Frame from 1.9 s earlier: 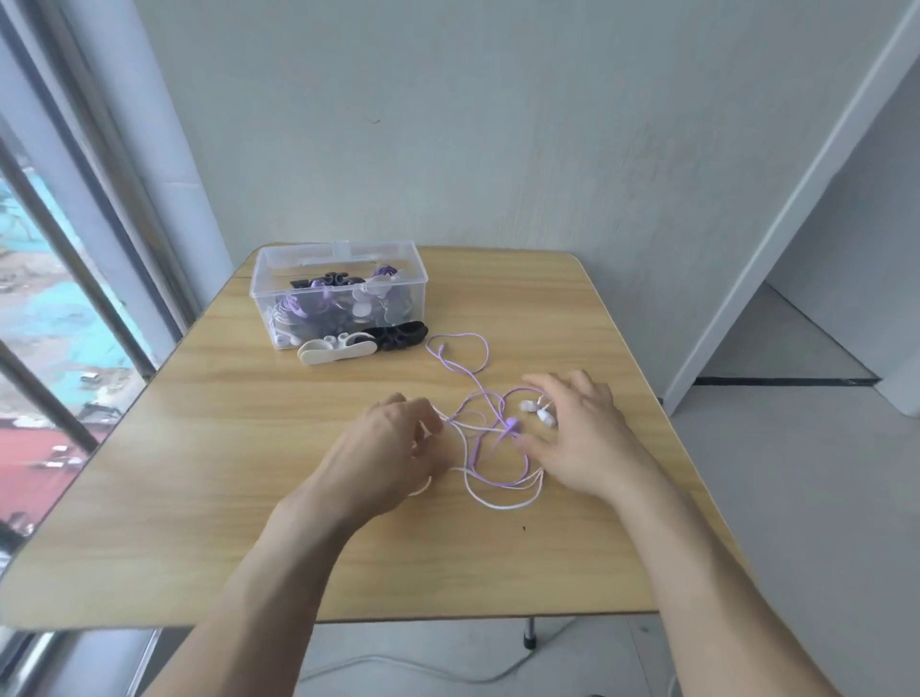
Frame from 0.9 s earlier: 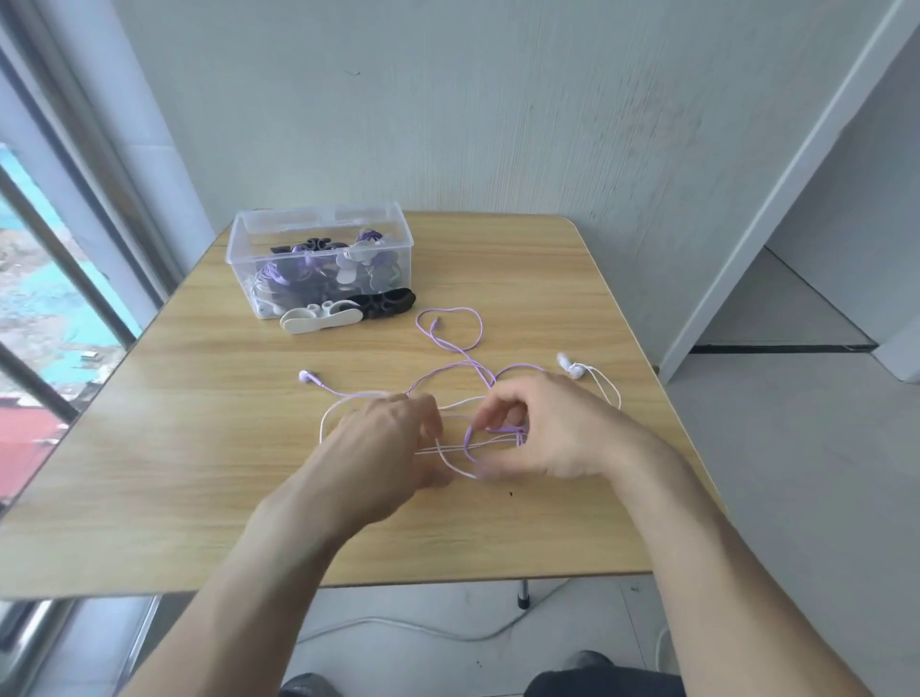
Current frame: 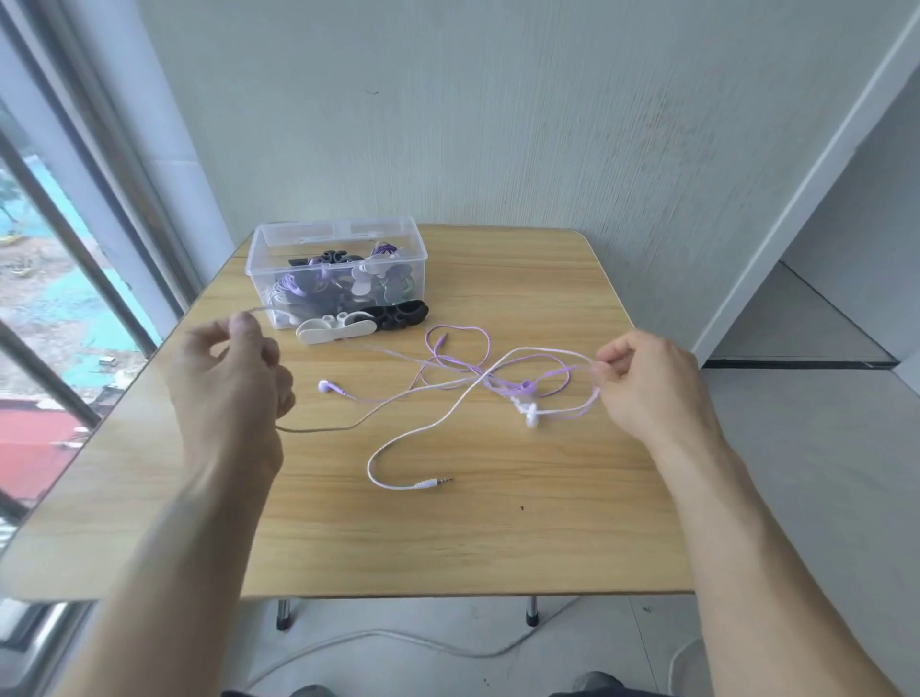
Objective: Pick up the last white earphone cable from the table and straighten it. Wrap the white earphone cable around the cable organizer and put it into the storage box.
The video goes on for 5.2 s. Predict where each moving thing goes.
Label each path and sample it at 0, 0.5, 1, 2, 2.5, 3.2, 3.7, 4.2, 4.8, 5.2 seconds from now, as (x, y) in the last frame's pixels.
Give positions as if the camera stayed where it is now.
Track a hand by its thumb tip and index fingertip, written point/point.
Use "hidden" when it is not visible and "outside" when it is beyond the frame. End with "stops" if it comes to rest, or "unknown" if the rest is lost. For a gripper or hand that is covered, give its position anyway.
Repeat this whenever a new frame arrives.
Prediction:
white earphone cable: (460, 388) (471, 376) (475, 306) (444, 404) (543, 341) (444, 354) (547, 344) (549, 387) (512, 427) (443, 387)
purple earphone cable: (482, 374) (493, 418) (441, 395) (413, 485) (364, 453) (380, 497) (391, 479) stops
left hand: (246, 313)/(251, 327) (454, 376)/(444, 388) (321, 328)/(331, 322) (435, 351)/(434, 386) (357, 379)/(357, 403) (462, 386)/(494, 386) (373, 380)/(368, 433) (348, 331)/(370, 363) (469, 392)/(495, 400) (396, 341)/(406, 311)
right hand: (602, 366)/(597, 360) (457, 352)/(462, 360) (659, 286)/(657, 291) (414, 410)/(413, 407) (744, 294)/(702, 299) (437, 375)/(444, 419) (643, 271)/(620, 307) (621, 357)/(620, 373) (462, 368)/(463, 389) (464, 388)/(448, 396)

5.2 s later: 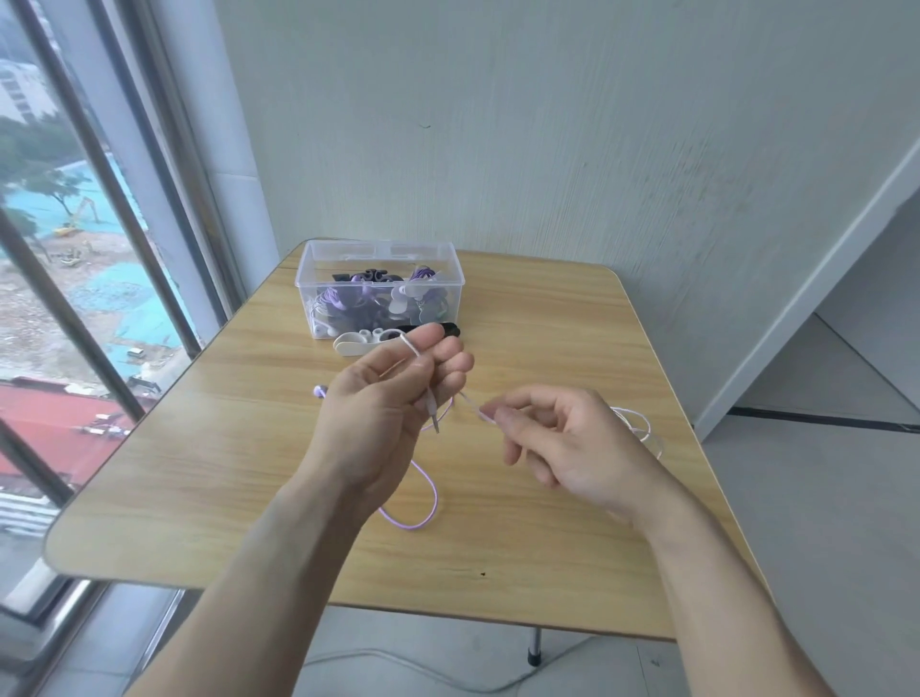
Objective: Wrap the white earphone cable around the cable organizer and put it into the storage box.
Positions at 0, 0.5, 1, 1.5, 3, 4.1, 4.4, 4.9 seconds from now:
white earphone cable: (474, 410) (458, 451) (514, 443) (512, 450) (490, 441) (467, 447) (436, 397) (470, 465)
left hand: (434, 361)/(447, 334) (464, 376)/(478, 356) (474, 397)/(489, 378) (463, 377)/(464, 345) (450, 416)/(478, 416) (477, 397)/(481, 471) (422, 346)/(459, 361) (495, 414)/(481, 483)
right hand: (495, 412)/(478, 418) (458, 468)/(464, 498) (512, 449)/(521, 472) (509, 469)/(526, 491) (466, 449)/(474, 473) (474, 398)/(492, 437) (483, 407)/(494, 446) (503, 417)/(515, 430)

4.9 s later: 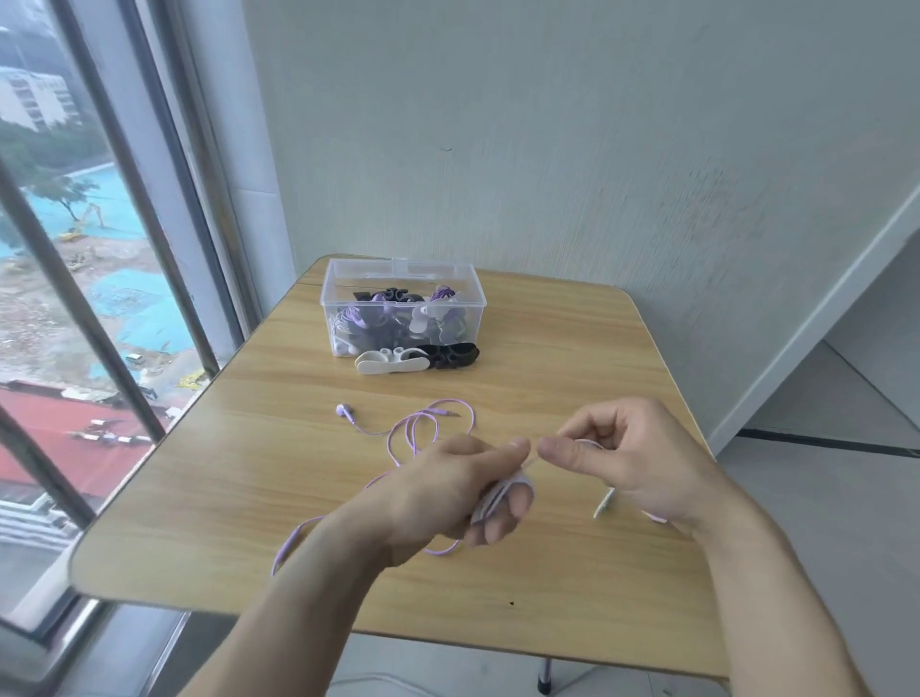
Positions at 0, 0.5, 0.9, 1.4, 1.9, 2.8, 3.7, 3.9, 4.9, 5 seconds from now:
white earphone cable: (503, 492) (642, 466) (512, 455) (555, 465) (488, 470) (482, 462) (476, 465) (476, 454) (512, 526) (507, 528)
left hand: (528, 440)/(516, 511) (505, 406)/(500, 461) (510, 413)/(464, 454) (534, 480)/(525, 533) (487, 440)/(509, 443) (479, 445)/(508, 446) (469, 449)/(494, 440) (489, 467)/(499, 451) (493, 490)/(474, 549) (489, 501)/(468, 562)
right hand: (538, 445)/(547, 457) (469, 473)/(507, 505) (560, 434)/(558, 468) (583, 431)/(574, 466) (500, 537)/(500, 579) (491, 522)/(505, 559) (485, 533)/(482, 552) (495, 537)/(520, 583) (500, 532)/(502, 519) (490, 540)/(493, 528)

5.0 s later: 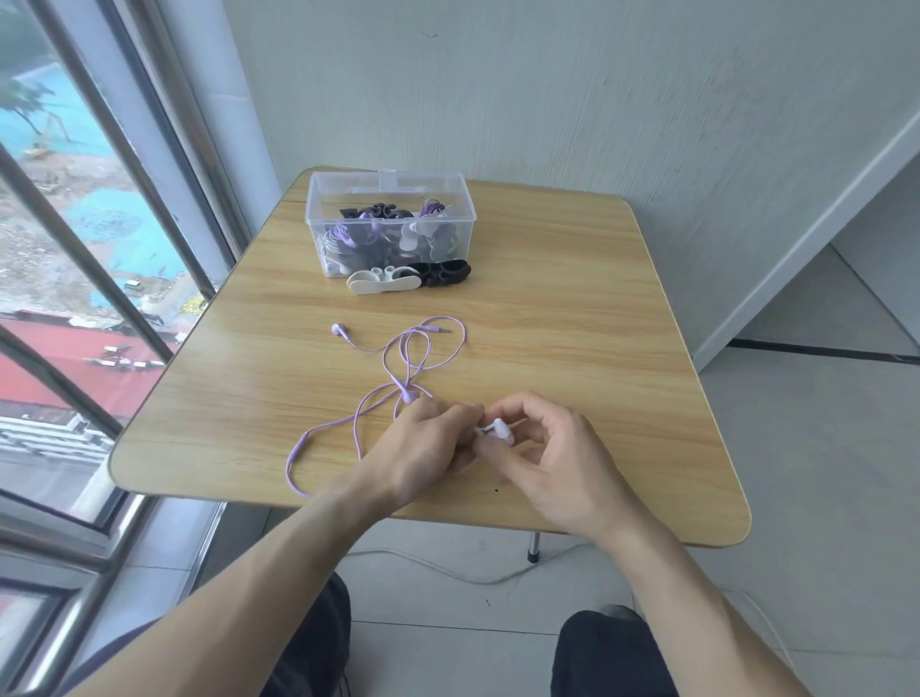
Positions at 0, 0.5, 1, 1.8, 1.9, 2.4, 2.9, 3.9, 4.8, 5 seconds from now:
white earphone cable: (492, 430) (473, 445) (503, 433) (428, 374) (410, 352) (381, 330) (418, 332) (467, 346) (462, 352) (470, 348)
black cable organizer: (440, 273) (440, 273) (440, 273) (440, 273) (440, 273) (443, 277) (493, 286) (500, 369) (495, 373) (494, 375)
white cable organizer: (384, 280) (384, 280) (384, 280) (384, 280) (384, 280) (384, 280) (444, 294) (452, 292) stops
left hand: (477, 408)/(458, 459) (460, 414)/(460, 427) (491, 411)/(501, 423) (403, 359)/(413, 383) (383, 341)/(397, 363) (358, 319)/(372, 343) (387, 317)/(404, 339) (453, 341)/(461, 362) (452, 349)/(461, 364) (461, 357)/(469, 360)
right hand: (477, 440)/(478, 430) (467, 437)/(469, 440) (503, 411)/(502, 415) (454, 338)/(450, 344) (465, 310)/(461, 312) (450, 284)/(459, 260) (497, 295)/(492, 288) (493, 384)/(503, 369) (483, 391)/(496, 375) (478, 385)/(492, 375)

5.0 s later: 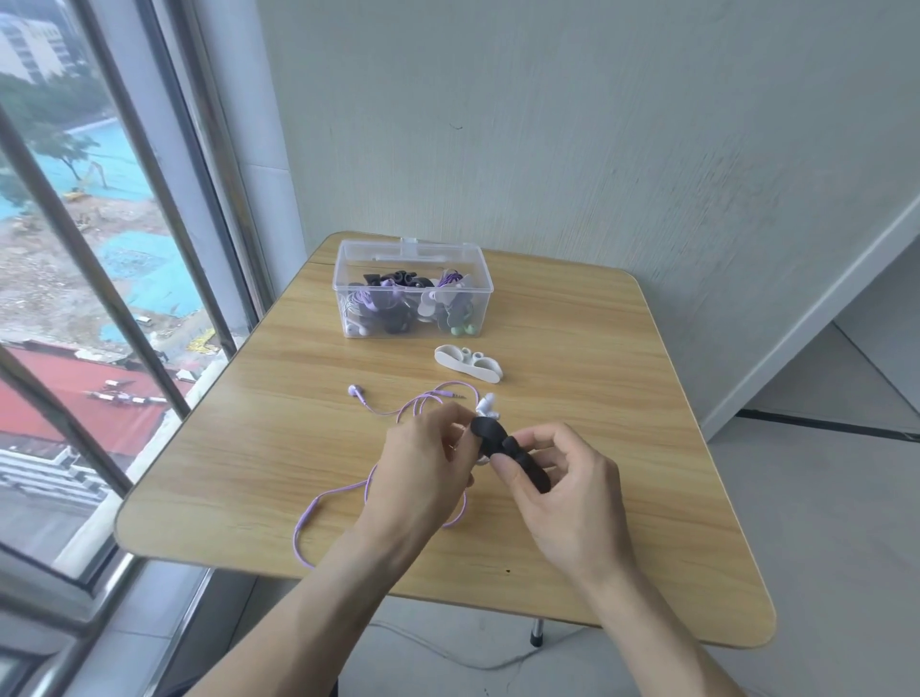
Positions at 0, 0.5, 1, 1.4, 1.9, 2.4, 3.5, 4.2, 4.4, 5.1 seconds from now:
white earphone cable: (486, 420) (498, 447) (493, 464) (485, 460) (496, 447) (498, 415) (502, 417) (509, 422) (519, 434) (521, 478)
black cable organizer: (510, 450) (519, 441) (503, 438) (499, 436) (504, 425) (495, 421) (495, 431) (501, 421) (523, 422) (507, 441)
left hand: (477, 429)/(485, 432) (497, 451)/(498, 438) (491, 440)/(497, 462) (483, 412)/(507, 455) (482, 403)/(513, 444) (474, 392)/(502, 411) (489, 387)/(508, 409) (470, 407)/(480, 426) (447, 386)/(456, 403) (531, 459)/(521, 437)
right hand: (493, 459)/(508, 449) (509, 449)/(517, 435) (510, 453)/(504, 417) (496, 452)/(516, 417) (531, 450)/(491, 442) (510, 434)/(478, 432) (508, 424)/(501, 438) (521, 441)/(494, 434) (516, 431)/(506, 428) (539, 424)/(483, 437)

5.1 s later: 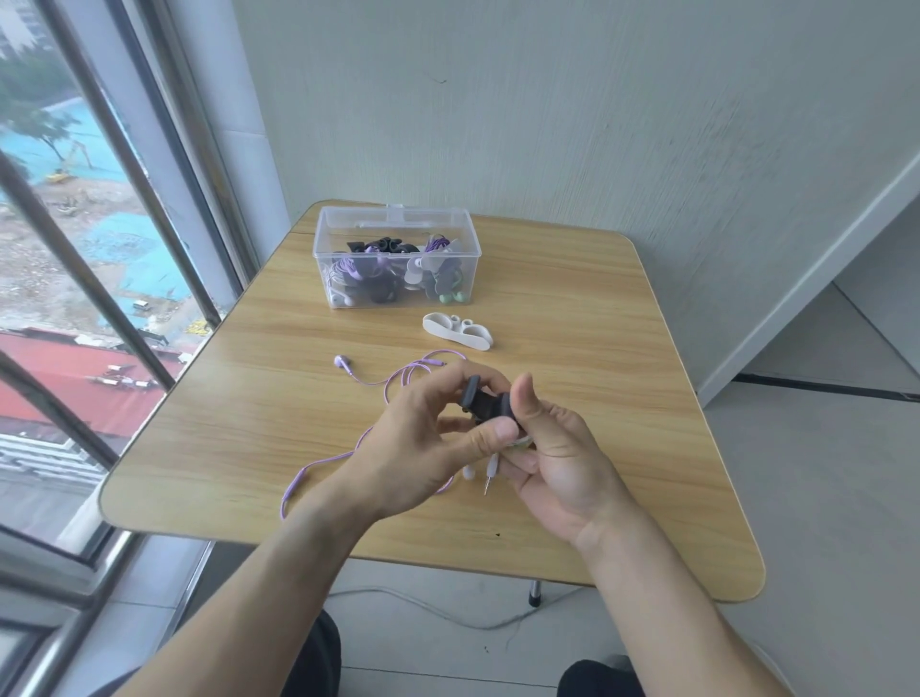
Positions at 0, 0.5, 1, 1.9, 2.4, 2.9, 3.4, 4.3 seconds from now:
white earphone cable: (506, 441) (492, 413) (494, 385) (463, 388) (459, 383) (484, 396) (483, 401) (513, 372)
black cable organizer: (490, 404) (469, 382) (460, 391) (454, 394) (457, 389) (477, 394) (485, 395) (514, 372)
left hand: (516, 422)/(507, 401) (493, 384)/(483, 384) (485, 396)/(468, 396) (456, 389)/(470, 364) (462, 380)/(456, 388) (495, 398)/(482, 392) (505, 414)/(494, 396) (448, 382)/(459, 400)
right hand: (524, 386)/(468, 402) (494, 391)/(474, 393) (490, 390)/(476, 398) (489, 405)/(475, 372) (491, 395)/(476, 386) (510, 382)/(506, 399) (519, 375)/(505, 393) (561, 353)/(532, 368)

